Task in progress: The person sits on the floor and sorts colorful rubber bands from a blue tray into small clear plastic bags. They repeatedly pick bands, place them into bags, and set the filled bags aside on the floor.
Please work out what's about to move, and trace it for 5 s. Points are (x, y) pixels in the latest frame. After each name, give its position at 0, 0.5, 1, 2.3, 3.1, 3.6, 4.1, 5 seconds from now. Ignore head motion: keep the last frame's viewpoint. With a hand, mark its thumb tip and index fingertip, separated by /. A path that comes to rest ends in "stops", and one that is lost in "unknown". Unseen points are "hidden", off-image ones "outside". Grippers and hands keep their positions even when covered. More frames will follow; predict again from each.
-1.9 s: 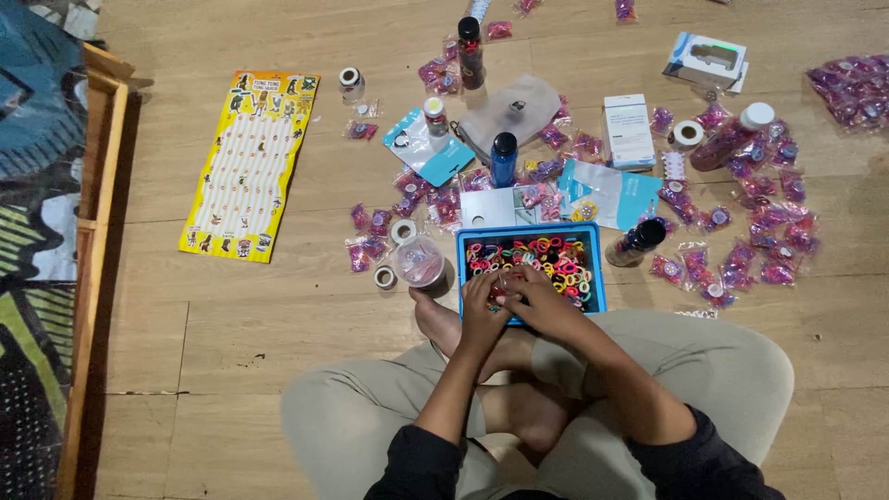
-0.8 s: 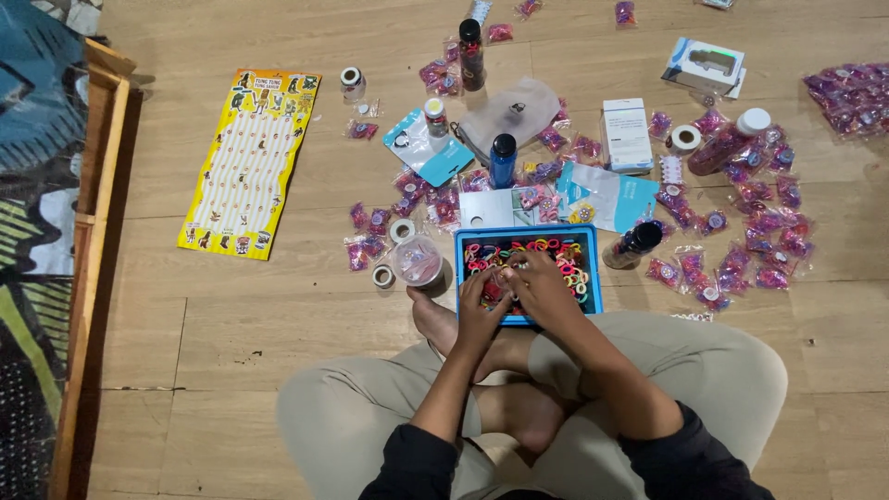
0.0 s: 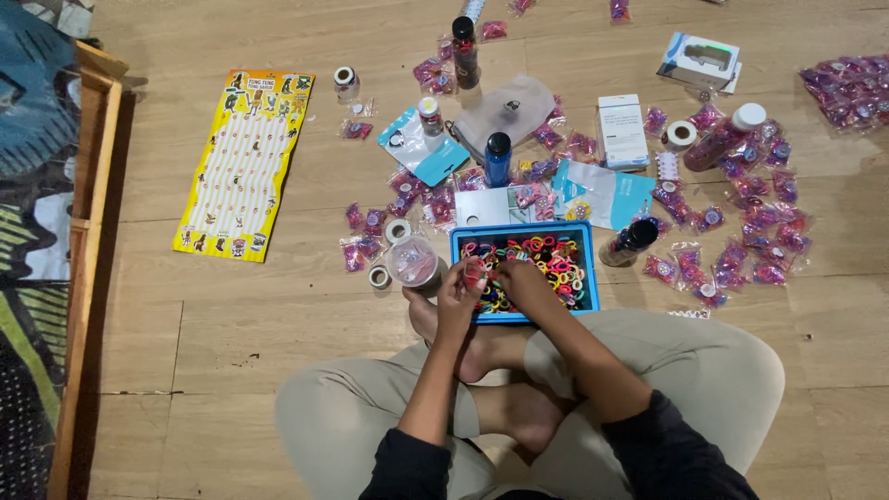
small clear bag of red rubber bands: (472, 275) (469, 273) (469, 275) (488, 288) stops
left hand: (488, 280)/(472, 256) (481, 278)/(467, 256) (482, 279)/(468, 258) (507, 295)/(495, 269) (501, 290)/(491, 266) (501, 293)/(492, 267) (510, 297)/(493, 267) (494, 290)/(491, 258)
right hand: (499, 278)/(494, 275) (498, 278)/(496, 274) (485, 291)/(482, 284) (502, 282)/(501, 275) (496, 288)/(493, 282) (496, 287)/(491, 280) (495, 272)/(490, 286) (495, 278)/(491, 274)

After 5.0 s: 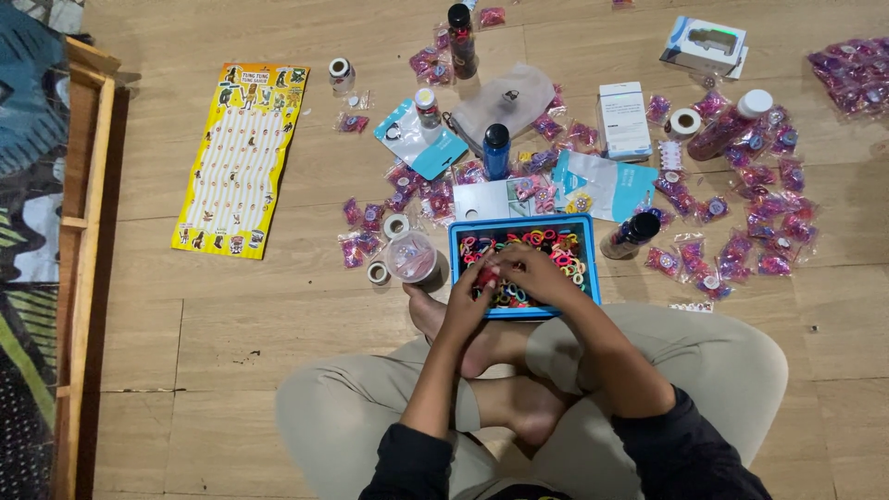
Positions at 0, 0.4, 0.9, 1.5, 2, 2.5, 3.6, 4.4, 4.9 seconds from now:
left hand: (493, 281)/(491, 249) (482, 273)/(483, 260) (489, 272)/(490, 259) (506, 288)/(491, 259) (496, 279)/(485, 254) (498, 276)/(483, 252) (509, 290)/(494, 257) (499, 284)/(485, 251) (491, 276)/(483, 254)
right hand: (495, 269)/(491, 265) (496, 267)/(493, 258) (500, 276)/(496, 270) (497, 278)/(496, 278) (534, 272)/(531, 272) (541, 284)/(551, 285) (516, 259)/(517, 248) (509, 269)/(503, 257) (509, 265)/(503, 257)

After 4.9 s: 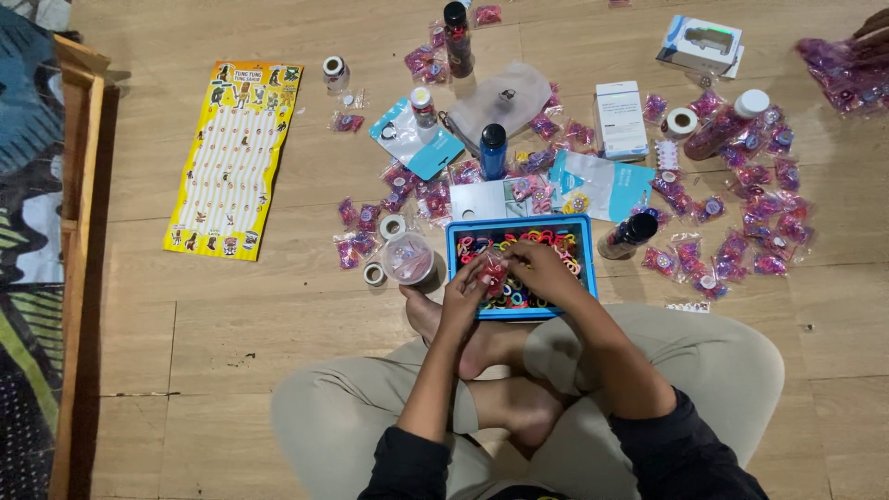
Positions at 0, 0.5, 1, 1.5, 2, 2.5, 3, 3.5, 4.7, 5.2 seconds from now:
small clear bag of red rubber bands: (490, 275) (491, 276) (486, 274) (465, 279) (465, 281) (473, 277) (471, 277) (474, 278) (499, 289) (498, 287)
left hand: (488, 275)/(480, 253) (489, 276)/(480, 254) (486, 277)/(477, 256) (491, 285)/(465, 255) (487, 280)/(472, 259) (490, 281)/(477, 256) (487, 279)/(474, 257) (489, 279)/(479, 256) (512, 292)/(502, 262) (516, 294)/(501, 260)
right hand: (506, 264)/(500, 256) (503, 261)/(495, 262) (501, 264)/(498, 258) (520, 292)/(524, 286) (540, 279)/(548, 268) (529, 266)/(524, 263) (541, 279)/(545, 283) (538, 268)/(535, 269) (506, 292)/(502, 285) (511, 285)/(506, 277)

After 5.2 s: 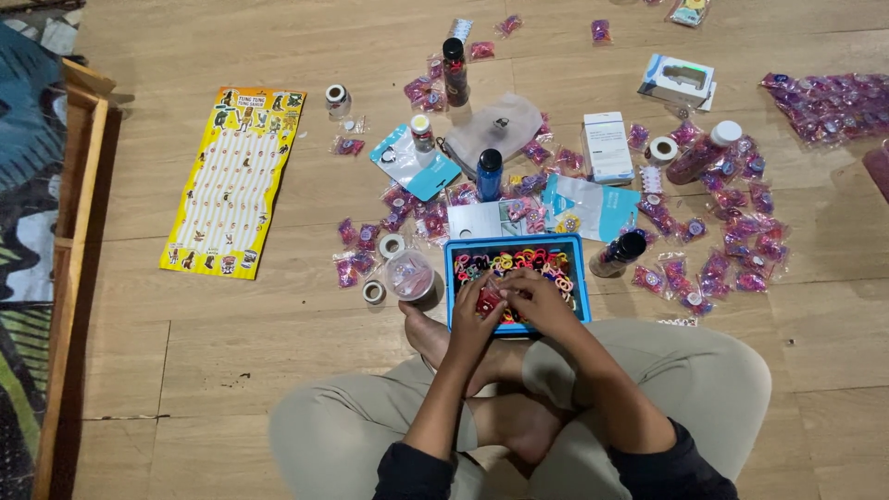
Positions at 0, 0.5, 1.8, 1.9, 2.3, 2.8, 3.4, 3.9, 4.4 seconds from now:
left hand: (506, 304)/(492, 271) (492, 295)/(474, 267) (496, 296)/(477, 271) (505, 303)/(488, 276) (507, 309)/(494, 280) (502, 308)/(497, 280) (504, 304)/(489, 273) (494, 293)/(495, 282) (482, 290)/(484, 287)
right hand: (501, 295)/(497, 288) (540, 265)/(538, 259) (521, 284)/(514, 259) (512, 279)/(510, 271) (503, 293)/(499, 293) (496, 305)/(494, 303) (503, 276)/(495, 284) (508, 289)/(497, 284) (500, 294)/(493, 282)

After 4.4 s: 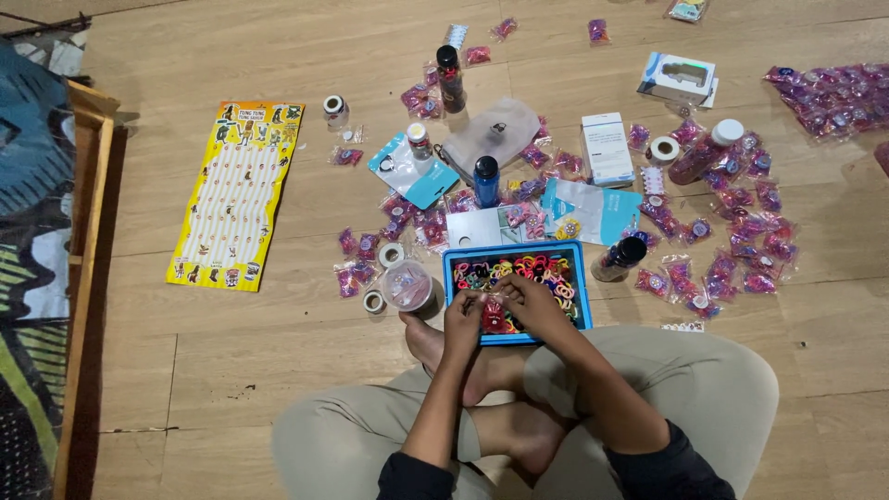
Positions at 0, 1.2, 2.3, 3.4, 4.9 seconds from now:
small clear bag of red rubber bands: (493, 312) (508, 267) hidden hidden hidden
left hand: (483, 295)/(486, 292) (481, 313)/(478, 293) (391, 326)/(377, 300) (403, 327)/(384, 300) (484, 325)/(494, 331)
right hand: (501, 300)/(494, 287) (520, 261)/(516, 248) (429, 319)/(423, 311) (516, 283)/(514, 283) (536, 311)/(521, 294)

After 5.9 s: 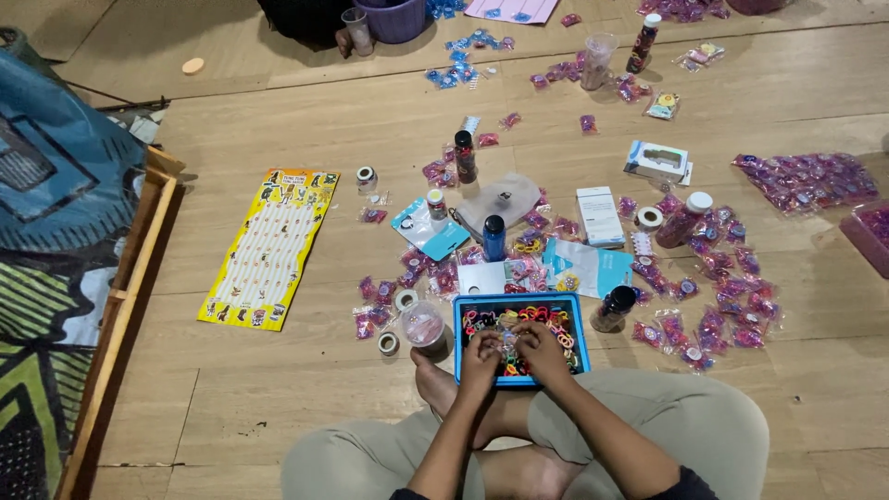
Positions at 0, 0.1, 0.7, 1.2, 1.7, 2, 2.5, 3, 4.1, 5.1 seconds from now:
small clear bag with round sticker: (508, 342) (509, 340) (504, 339) (497, 350) (494, 350) (492, 349) (492, 353) (489, 352) (492, 334) (497, 346)
left hand: (499, 349)/(497, 333) (496, 349)/(495, 332) (490, 351)/(490, 329) (487, 338)/(486, 332) (479, 335)/(482, 332) (477, 333)/(479, 330) (481, 334)/(480, 331) (476, 335)/(476, 333) (488, 341)/(483, 337) (502, 353)/(496, 329)
right hand: (516, 342)/(511, 329) (520, 335)/(517, 324) (513, 347)/(511, 340) (506, 358)/(501, 339) (504, 355)/(504, 346) (506, 354)/(506, 351) (503, 358)/(500, 343) (508, 340)/(504, 344) stops

